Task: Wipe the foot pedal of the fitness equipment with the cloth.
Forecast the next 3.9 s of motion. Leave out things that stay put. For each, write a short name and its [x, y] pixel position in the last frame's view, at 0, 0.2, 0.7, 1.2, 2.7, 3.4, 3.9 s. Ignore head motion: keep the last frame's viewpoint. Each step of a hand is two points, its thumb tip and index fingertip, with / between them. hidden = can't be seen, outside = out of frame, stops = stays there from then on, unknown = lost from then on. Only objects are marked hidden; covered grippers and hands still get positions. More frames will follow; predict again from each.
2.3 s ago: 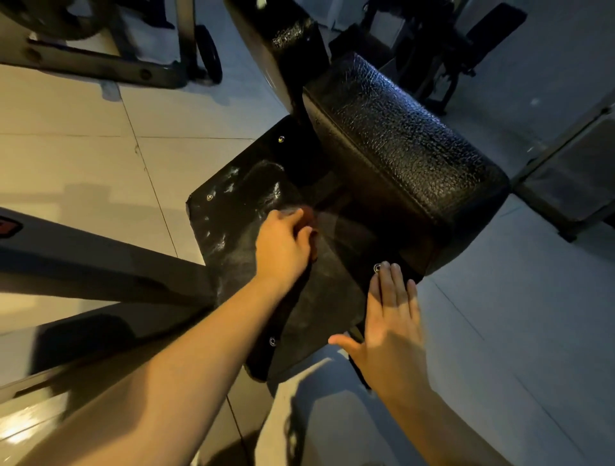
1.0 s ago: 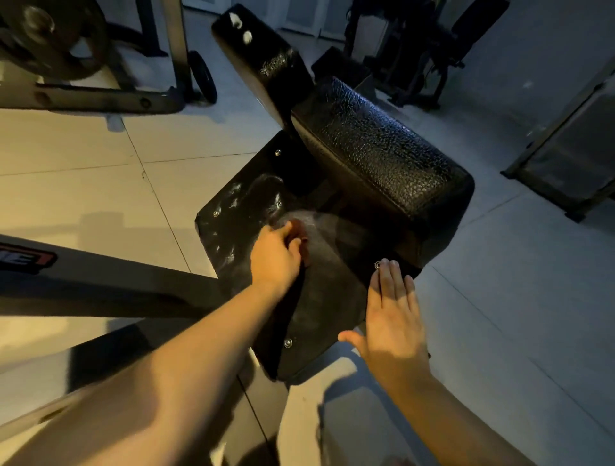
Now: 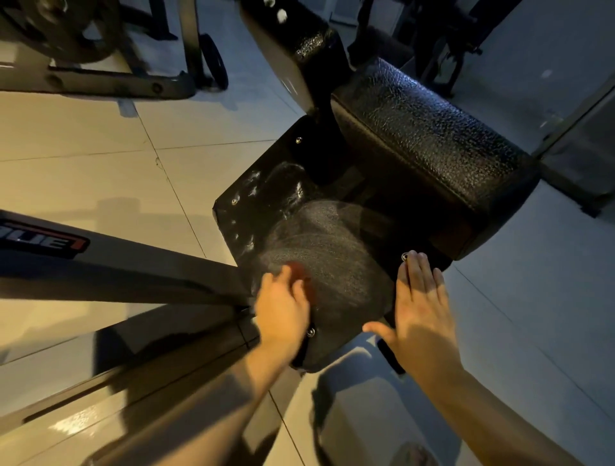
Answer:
reddish-brown cloth: [299, 282] [336, 295] [332, 291] [297, 316] [308, 262] [341, 267] [334, 232]
left hand: [298, 280]/[288, 267] [334, 295]/[333, 271] [336, 291]/[329, 262] [288, 292]/[293, 281] [301, 253]/[297, 253] [343, 270]/[337, 245] [332, 230]/[332, 209]
right hand: [364, 314]/[405, 267] [360, 316]/[404, 267] [361, 320]/[401, 263] [305, 308]/[305, 289] [349, 270]/[342, 261] [370, 323]/[369, 294] [371, 319]/[389, 278]

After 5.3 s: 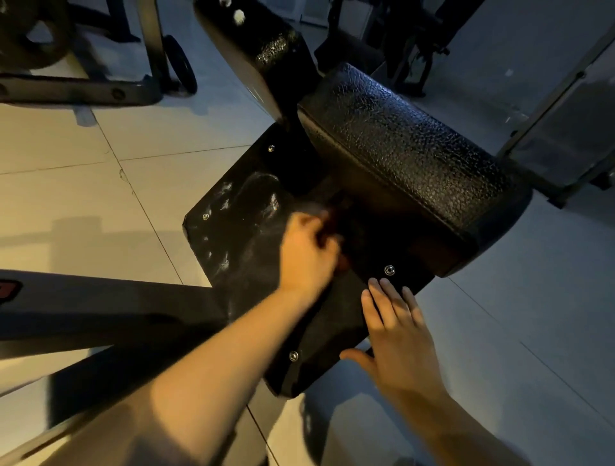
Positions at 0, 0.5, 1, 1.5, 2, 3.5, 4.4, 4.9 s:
reddish-brown cloth: [332, 240] [344, 238] [347, 269] [335, 286] [312, 280] [282, 223] [309, 213] [354, 249]
left hand: [337, 236]/[330, 213] [352, 241]/[352, 211] [351, 268]/[353, 239] [336, 285]/[325, 255] [314, 280]/[302, 250] [287, 221]/[268, 205] [320, 215]/[309, 192] [370, 244]/[363, 217]
right hand: [339, 348]/[370, 299] [340, 346]/[370, 296] [340, 345]/[370, 292] [337, 347]/[367, 294] [335, 347]/[366, 295] [339, 356]/[367, 295] stops

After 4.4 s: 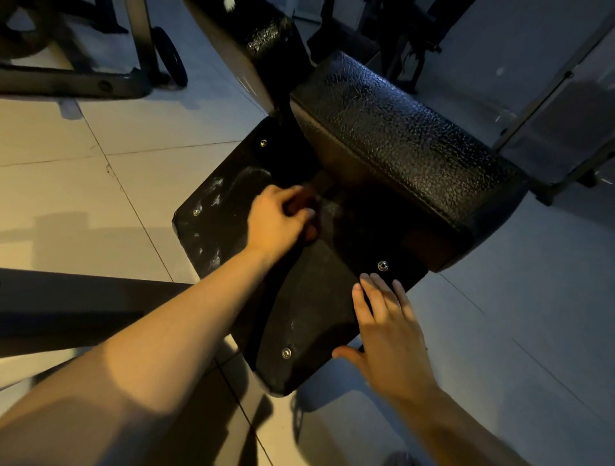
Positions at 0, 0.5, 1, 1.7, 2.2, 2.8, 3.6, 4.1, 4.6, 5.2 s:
reddish-brown cloth: [303, 208] [348, 244] [321, 238] [304, 218] [315, 206] [315, 205] [289, 205] [297, 212] [265, 243] [276, 298]
left hand: [313, 210]/[302, 187] [364, 239]/[357, 213] [331, 231]/[321, 211] [328, 228]/[296, 195] [333, 214]/[312, 189] [333, 209]/[309, 188] [310, 205]/[279, 196] [319, 217]/[293, 199] [282, 248]/[266, 232] [290, 315]/[279, 283]

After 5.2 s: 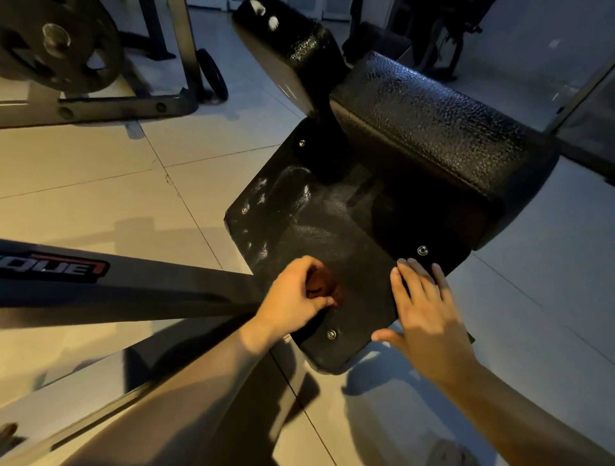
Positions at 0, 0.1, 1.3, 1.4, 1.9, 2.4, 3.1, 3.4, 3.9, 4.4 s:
reddish-brown cloth: [321, 284] [312, 285] [325, 290] [337, 296] [310, 283] [315, 283] [320, 279] [335, 286] [287, 252] [332, 287]
left hand: [334, 300]/[322, 271] [327, 302]/[314, 274] [339, 303]/[323, 284] [350, 314]/[336, 289] [318, 271]/[302, 268] [304, 254]/[299, 264] [303, 269]/[306, 260] [308, 274]/[322, 257] [288, 231]/[302, 224] [331, 250]/[299, 246]
right hand: [374, 331]/[403, 275] [375, 334]/[404, 275] [377, 344]/[403, 279] [376, 344]/[403, 278] [363, 328]/[387, 274] [334, 269]/[330, 275] [351, 236]/[343, 242] [353, 242]/[348, 241] [343, 265]/[335, 256] [323, 233]/[322, 232]

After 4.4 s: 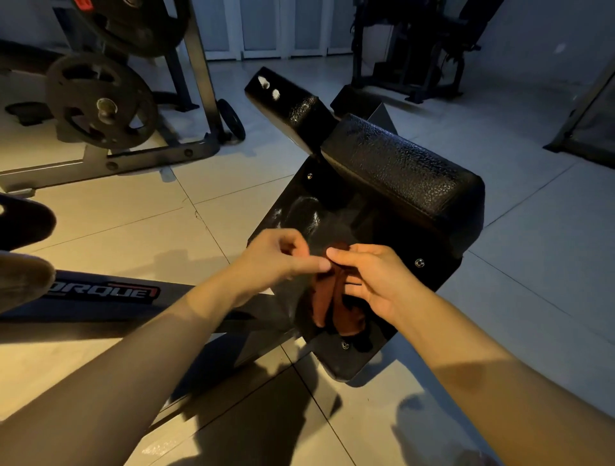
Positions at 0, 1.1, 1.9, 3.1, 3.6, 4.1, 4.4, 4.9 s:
reddish-brown cloth: [335, 298] [340, 292] [323, 276] [312, 283] [318, 292] [330, 292] [326, 286] [326, 296]
left hand: [330, 267]/[307, 265] [299, 274]/[304, 315] [280, 258]/[264, 251] [304, 272]/[311, 266] [313, 270]/[319, 265] [343, 302]/[340, 291] [329, 282]/[316, 258] [322, 295]/[317, 275]
right hand: [326, 253]/[326, 252] [343, 242]/[337, 251] [366, 244]/[366, 241] [342, 273]/[341, 252] [325, 288]/[323, 290] [351, 280]/[340, 297] [393, 291]/[394, 297] [401, 295]/[395, 294]

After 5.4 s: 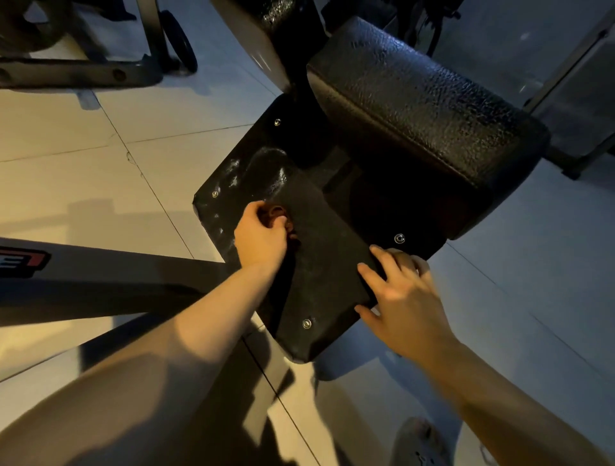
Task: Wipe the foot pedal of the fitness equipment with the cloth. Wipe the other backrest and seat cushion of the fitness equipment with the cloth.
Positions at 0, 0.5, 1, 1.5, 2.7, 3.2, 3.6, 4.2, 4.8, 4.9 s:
reddish-brown cloth: [277, 219] [328, 205] [293, 211] [270, 256] [498, 331] [508, 247] [502, 242] [556, 195] [522, 195] [500, 212]
left hand: [283, 217]/[269, 202] [333, 200]/[321, 181] [290, 201]/[283, 190] [264, 253]/[260, 241] [512, 314]/[507, 280] [474, 135]/[386, 81] [472, 134]/[388, 85] [448, 113]/[390, 89] [441, 151]/[420, 121] [456, 135]/[420, 126]
right hand: [362, 312]/[367, 270] [363, 330]/[366, 269] [359, 332]/[368, 273] [359, 333]/[369, 275] [500, 267]/[483, 257] [505, 225]/[526, 193] [522, 213]/[523, 196] [552, 213]/[551, 153] [521, 207]/[522, 165] [500, 227]/[498, 196]

